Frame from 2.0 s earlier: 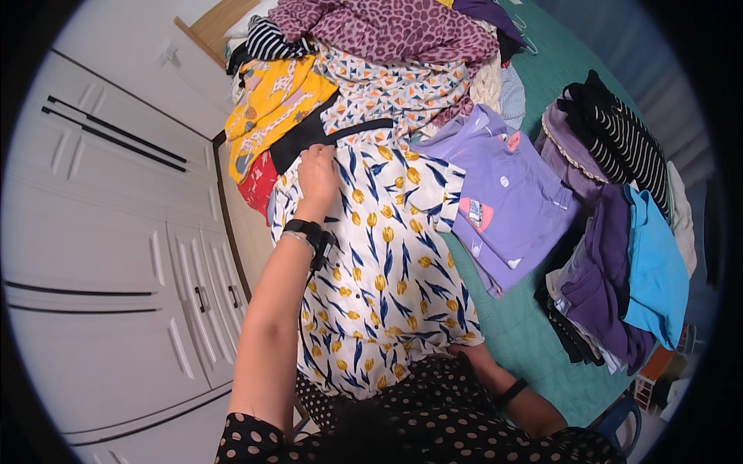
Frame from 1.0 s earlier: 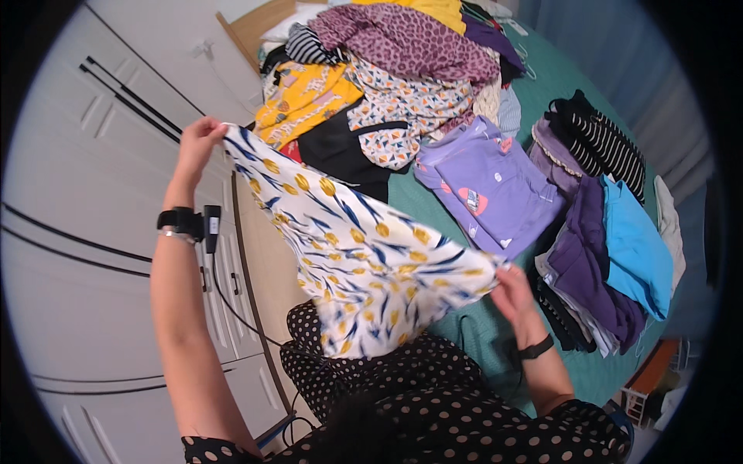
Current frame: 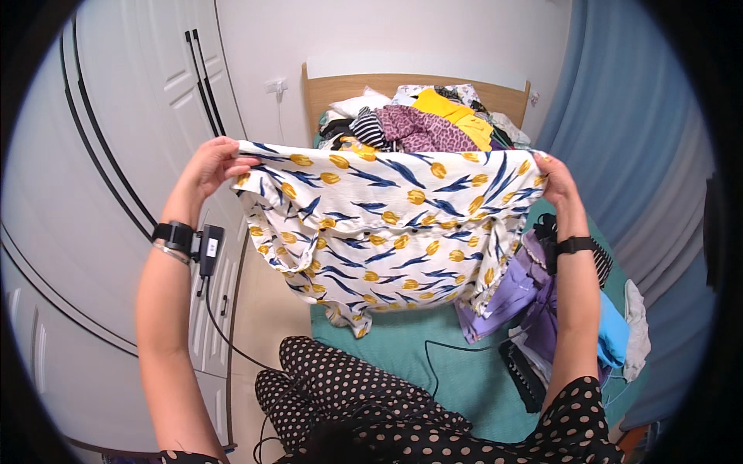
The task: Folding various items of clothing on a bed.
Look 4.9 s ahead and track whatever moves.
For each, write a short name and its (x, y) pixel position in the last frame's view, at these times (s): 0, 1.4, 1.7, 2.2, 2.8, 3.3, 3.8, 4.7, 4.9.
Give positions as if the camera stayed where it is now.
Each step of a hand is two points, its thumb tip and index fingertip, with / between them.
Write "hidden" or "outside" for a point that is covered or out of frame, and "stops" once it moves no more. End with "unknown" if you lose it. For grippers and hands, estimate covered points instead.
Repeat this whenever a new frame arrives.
white shirt with yellow tulip print: (383, 226) (402, 278) (396, 278) (392, 273) (386, 271) (391, 269) (385, 269) (385, 255) (385, 249)
left hand: (236, 137)/(239, 139) (316, 313)/(317, 311) (339, 296)/(333, 294) (347, 278)/(336, 276) (337, 270)/(335, 266) (347, 302)/(354, 301) (338, 242)/(343, 233) (334, 193)/(332, 189) (329, 186)/(327, 183)
right hand: (536, 147)/(529, 148) (491, 269)/(487, 263) (475, 281)/(476, 276) (396, 274)/(399, 269) (387, 267)/(387, 264) (394, 298)/(386, 297) (434, 221)/(432, 220) (444, 214)/(441, 211) (444, 198)/(442, 196)

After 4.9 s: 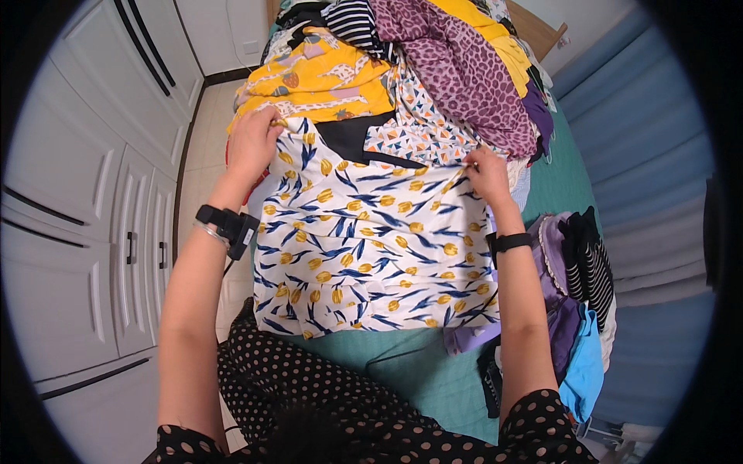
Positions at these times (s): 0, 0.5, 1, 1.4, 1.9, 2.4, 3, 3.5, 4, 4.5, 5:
white shirt with yellow tulip print: (369, 244) (369, 266) (378, 290) (375, 285) (362, 279) (375, 290) (389, 287) (387, 283) (381, 286) (350, 297) (311, 291)
left hand: (281, 124)/(277, 117) (273, 186)/(271, 176) (312, 325)/(313, 322) (270, 262)/(267, 245) (255, 233)/(250, 226) (276, 317)/(300, 302) (282, 277)/(282, 274) (301, 303)/(299, 280) (270, 313)/(265, 294) (271, 304)/(268, 289) (262, 284)/(263, 268)
right hand: (472, 165)/(468, 160) (491, 200)/(488, 192) (494, 282)/(489, 272) (495, 262)/(494, 255) (490, 235)/(498, 225) (353, 326)/(340, 320) (363, 267)/(366, 272) (494, 259)/(499, 268) (488, 259)/(485, 254) (421, 262)/(426, 258) (321, 339)/(321, 324)

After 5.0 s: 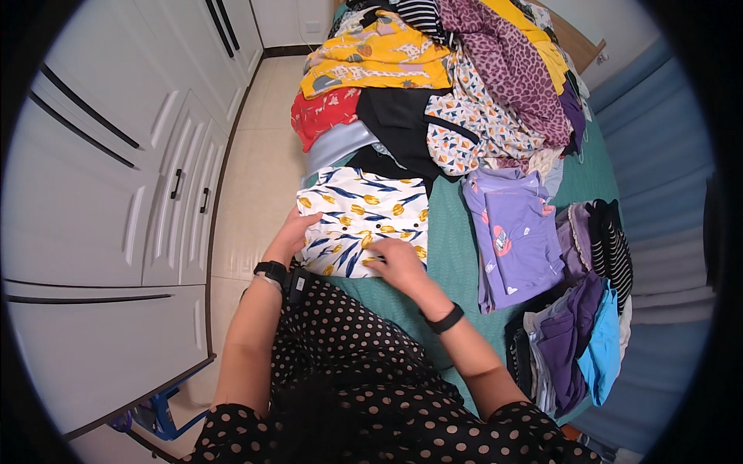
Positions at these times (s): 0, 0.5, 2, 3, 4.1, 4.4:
white shirt with yellow tulip print: (365, 220) (368, 223) (395, 232) (389, 230) (521, 220) (520, 226)
left hand: (320, 207)/(321, 196) (315, 192)/(304, 190) (313, 241)/(319, 229) (347, 197)/(328, 191) (496, 146)/(485, 123) (388, 215)/(383, 188)
right hand: (370, 261)/(372, 247) (422, 217)/(429, 207) (461, 270)/(452, 265) (451, 233)/(456, 230) (560, 259)/(568, 257) (526, 263)/(562, 255)

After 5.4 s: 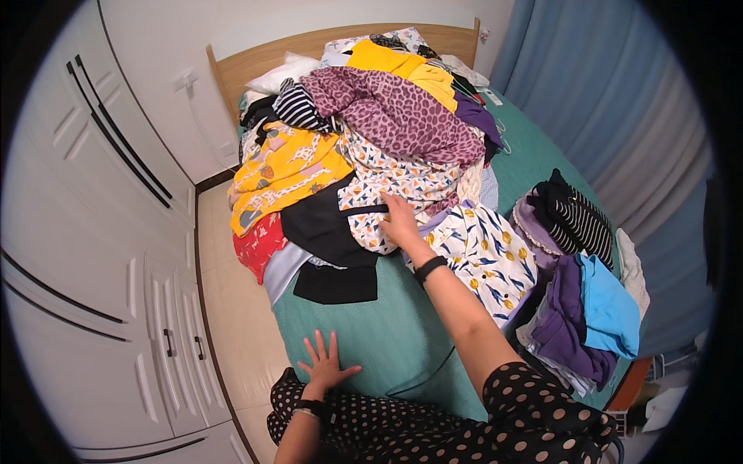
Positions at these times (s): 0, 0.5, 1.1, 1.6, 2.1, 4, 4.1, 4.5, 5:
triangle-print dress with navy trim: (392, 186) (339, 220) (325, 388) (273, 416) hidden hidden hidden hidden hidden
left hand: (362, 369)/(330, 332) (358, 371)/(325, 334) (313, 446)/(298, 397) (177, 462)/(188, 432) unknown
right hand: (379, 222)/(382, 196) (291, 274)/(286, 264) (312, 441)/(288, 423) outside/(263, 454) unknown

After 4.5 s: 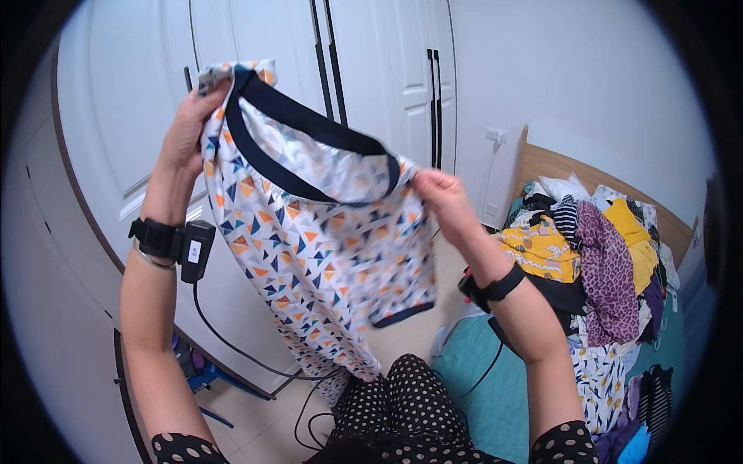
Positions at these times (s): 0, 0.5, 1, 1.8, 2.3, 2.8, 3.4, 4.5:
triangle-print dress with navy trim: (319, 244) (348, 248) (406, 245) (447, 236) (451, 242) (391, 242) (370, 212) (346, 294)
left hand: (225, 86)/(235, 78) (245, 205)/(247, 179) (312, 249)/(315, 250) (397, 248)/(398, 233) (386, 257)/(391, 258) (261, 132)/(266, 130) (197, 143)/(201, 132) (374, 158)/(369, 149)
right hand: (414, 175)/(400, 179) (464, 88)/(452, 95) (444, 74)/(437, 79) (443, 80)/(434, 80) (463, 89)/(458, 89) (500, 104)/(501, 103) (517, 84)/(511, 78) (342, 158)/(345, 146)

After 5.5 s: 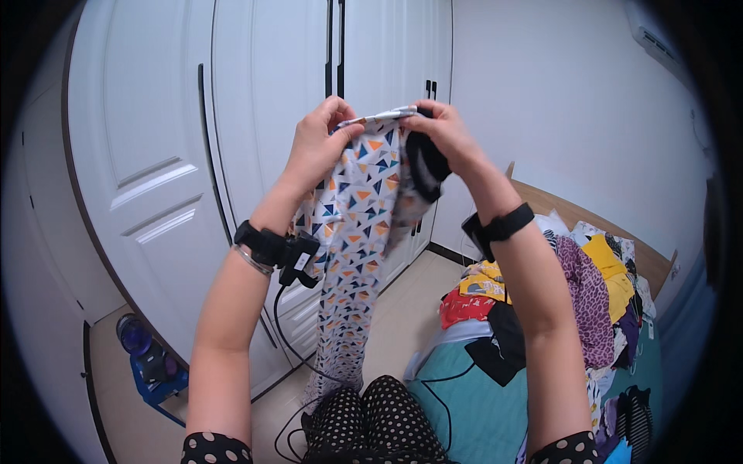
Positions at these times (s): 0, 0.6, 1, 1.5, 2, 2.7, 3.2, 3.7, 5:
triangle-print dress with navy trim: (358, 220) (406, 235) (415, 235) (403, 245) (400, 251) (404, 259) (405, 258) (403, 237) (560, 216)
left hand: (359, 124)/(352, 118) (366, 225)/(363, 222) (325, 205)/(330, 207) (314, 186)/(312, 190) (305, 208)/(305, 208) (387, 331)/(381, 314) (409, 291)/(393, 254) (302, 193)/(313, 183) (476, 277)/(487, 260)
right hand: (401, 121)/(398, 121) (416, 105)/(417, 102) (433, 116)/(434, 114) (450, 108)/(448, 108) (451, 104)/(447, 98) (435, 49)/(435, 40) (410, 66)/(416, 59) (429, 85)/(433, 81) (599, 170)/(594, 165)

